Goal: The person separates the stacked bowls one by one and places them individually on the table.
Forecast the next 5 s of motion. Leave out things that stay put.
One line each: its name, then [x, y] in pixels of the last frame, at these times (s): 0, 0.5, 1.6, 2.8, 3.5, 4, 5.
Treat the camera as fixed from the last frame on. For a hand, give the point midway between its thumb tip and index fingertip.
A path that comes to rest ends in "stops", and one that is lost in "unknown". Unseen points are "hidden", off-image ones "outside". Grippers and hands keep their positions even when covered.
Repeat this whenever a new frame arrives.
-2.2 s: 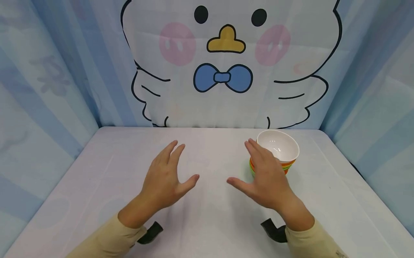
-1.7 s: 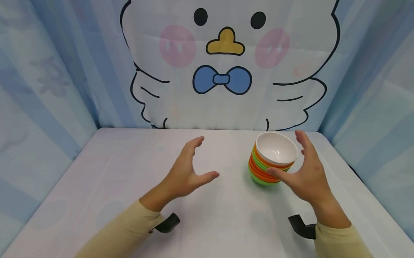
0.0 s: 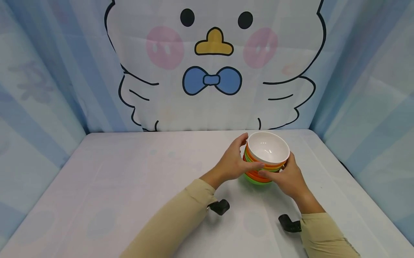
white bowl: [268, 148] [268, 148] [269, 148] [254, 132] [215, 126] [196, 131] [174, 138]
left hand: [257, 148] [260, 146] [265, 145] [249, 130] [212, 126] [193, 132] [172, 139]

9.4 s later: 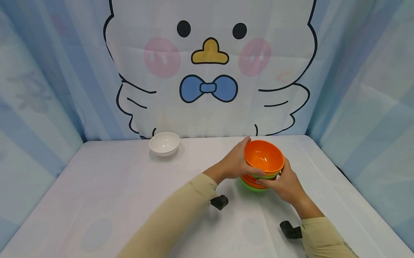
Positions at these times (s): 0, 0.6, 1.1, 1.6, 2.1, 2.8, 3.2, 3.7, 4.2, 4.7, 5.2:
orange bowl: [264, 157] [265, 157] [265, 157] [264, 155] [254, 142] [219, 135] [203, 137] [195, 140] [197, 141] stops
left hand: [258, 153] [261, 154] [260, 155] [259, 152] [249, 141] [216, 135] [201, 137] [194, 141] [195, 143] stops

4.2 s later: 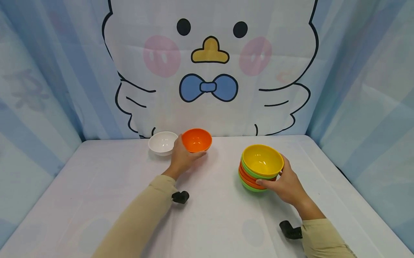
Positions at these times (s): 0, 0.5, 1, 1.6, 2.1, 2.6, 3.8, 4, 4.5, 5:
left hand: [195, 142] [193, 144] [195, 145] [196, 145] [195, 144] [196, 144] [248, 153] [255, 157] [259, 157] [260, 156]

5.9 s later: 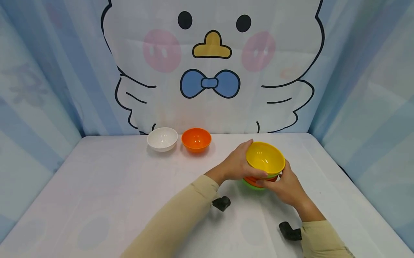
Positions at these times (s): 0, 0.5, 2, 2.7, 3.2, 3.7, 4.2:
yellow bowl: [265, 158] [256, 146] [158, 158] [157, 161] stops
left hand: [260, 155] [249, 143] [155, 157] unknown

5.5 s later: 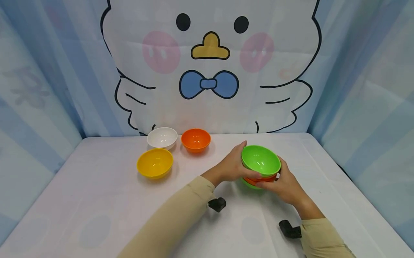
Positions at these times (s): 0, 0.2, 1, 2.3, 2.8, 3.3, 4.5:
green bowl: [261, 161] [262, 161] [262, 159] [219, 148] [208, 158] [204, 162] [201, 162]
left hand: [255, 156] [256, 157] [257, 156] [216, 147] [208, 158] [204, 161] [198, 156]

